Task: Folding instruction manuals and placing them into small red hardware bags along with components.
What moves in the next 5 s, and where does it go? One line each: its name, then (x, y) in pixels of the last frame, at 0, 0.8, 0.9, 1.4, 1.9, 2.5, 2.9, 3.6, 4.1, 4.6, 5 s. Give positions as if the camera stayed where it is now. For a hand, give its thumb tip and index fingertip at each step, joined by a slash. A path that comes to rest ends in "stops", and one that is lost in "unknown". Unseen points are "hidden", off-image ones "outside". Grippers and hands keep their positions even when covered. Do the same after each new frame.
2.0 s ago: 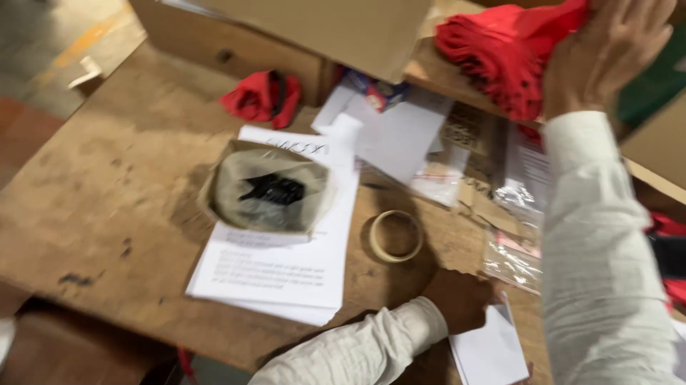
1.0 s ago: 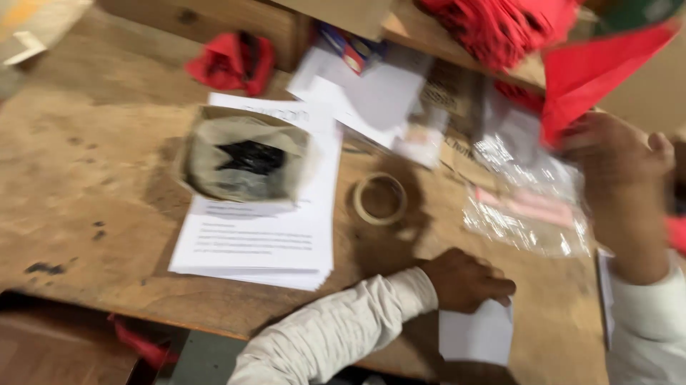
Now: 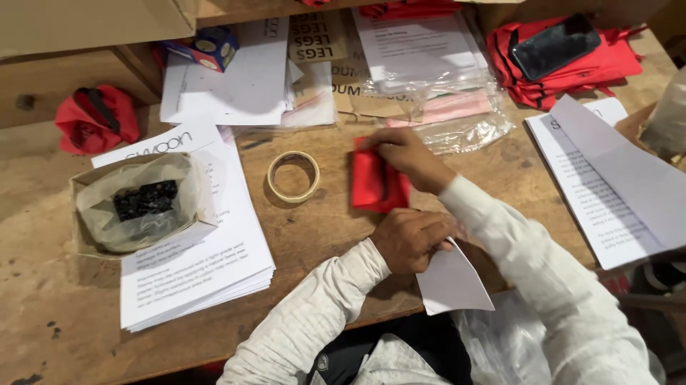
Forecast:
red HARDWARE bag: (378, 176) (412, 162) (397, 164) (366, 159) (367, 159) (368, 160) (360, 158) (370, 175) (363, 170) (362, 170) (358, 165)
folded white instruction manual: (452, 280) (441, 256) (431, 244) (436, 225) (430, 231) (473, 174) (403, 123) (392, 139) stops
small black clip: hidden hidden hidden hidden hidden hidden hidden hidden hidden (372, 228) (392, 265)
left hand: (449, 245)/(453, 232) (425, 217)/(428, 207) (408, 209)/(413, 191) (406, 184)/(402, 192) (406, 186)/(398, 182) (415, 196)/(414, 173) (419, 188)/(416, 179) (393, 228)/(394, 222) (389, 213)/(391, 209) (393, 216)/(394, 209) (409, 209)/(403, 205)
right hand: (382, 150)/(367, 147) (436, 148)/(430, 134) (439, 154)/(429, 141) (417, 178)/(409, 162) (443, 214)/(427, 173) (488, 174)/(480, 158) (416, 138)/(411, 119) (412, 146)/(401, 134) (410, 146)/(400, 136) (409, 148)/(396, 139) (410, 148)/(396, 140)

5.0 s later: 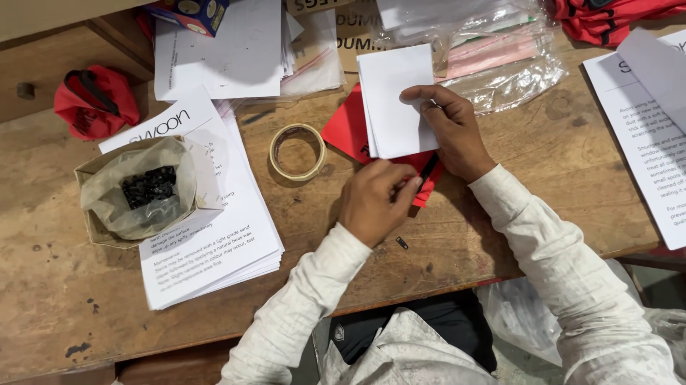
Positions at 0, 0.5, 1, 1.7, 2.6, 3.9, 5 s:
red HARDWARE bag: (359, 134) (381, 135) (372, 127) (369, 126) (374, 125) (373, 123) (411, 137)
folded white instruction manual: (398, 102) (435, 86) (477, 167) (482, 179) (460, 195) (439, 199) (466, 176)
left hand: (420, 186)/(413, 181) (433, 171)/(422, 166) (419, 169)/(413, 161) (423, 167)/(411, 164) (418, 155)/(407, 156) (416, 172)/(419, 163) (435, 193)/(447, 174)
right hand: (425, 108)/(407, 98) (450, 97)/(451, 77) (492, 171)/(486, 136) (495, 189)/(489, 153) (472, 197)/(458, 171) (462, 201)/(469, 184) (462, 201)/(461, 184)

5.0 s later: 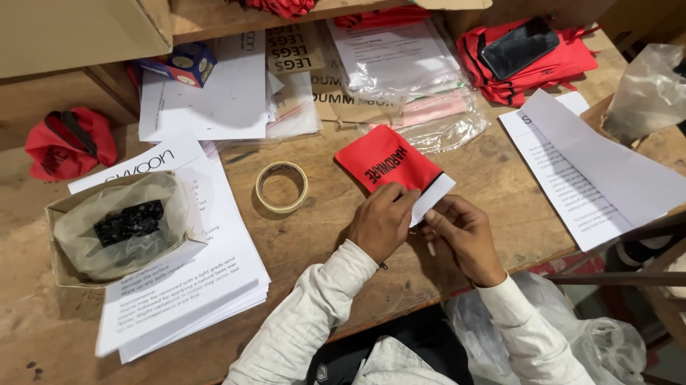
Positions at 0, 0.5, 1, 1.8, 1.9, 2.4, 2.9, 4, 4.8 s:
red HARDWARE bag: (386, 165) (378, 184) (370, 184) (430, 119) (428, 105) (502, 48) (502, 30) (513, 60) hidden
black smartphone: (519, 47) (519, 47) (519, 47) (519, 47) (519, 47) (538, 35) (566, 39) (502, 57) hidden
left hand: (409, 209)/(417, 192) (416, 215)/(420, 192) (400, 228)/(405, 195) (426, 144)/(416, 129) (426, 131)/(414, 114) (476, 49)/(470, 27) (470, 30)/(475, 3) (493, 99)/(498, 77) (291, 287)/(281, 256)
right hand: (431, 217)/(428, 205) (422, 219)/(424, 208) (429, 202)/(437, 188) (496, 124)/(493, 123) (532, 54)/(545, 64) (502, 46)/(578, 22) (563, 19)/(559, 34) (520, 53)/(528, 46) (357, 310)/(331, 300)

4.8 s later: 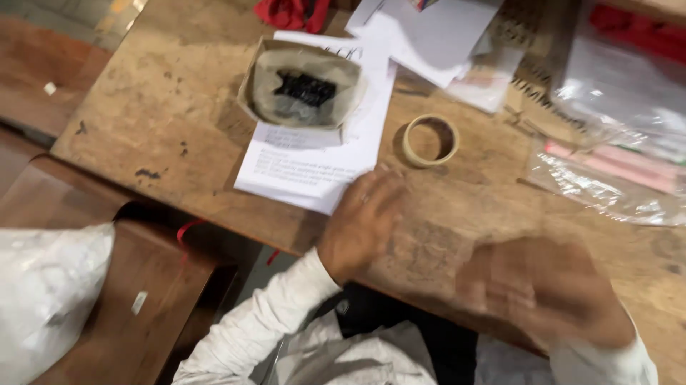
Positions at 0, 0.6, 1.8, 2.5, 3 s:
printed Swoon instruction sheet: (313, 137) (313, 137) (313, 137) (322, 132) (305, 112)
left hand: (395, 226)/(408, 195) (387, 195)/(374, 153) (389, 194)/(374, 160) (370, 179)/(371, 154) (339, 149)/(329, 136)
right hand: (474, 300)/(455, 273) (416, 167)/(410, 155) (413, 178)/(409, 165) (413, 181)/(409, 168) (365, 102)/(379, 67)

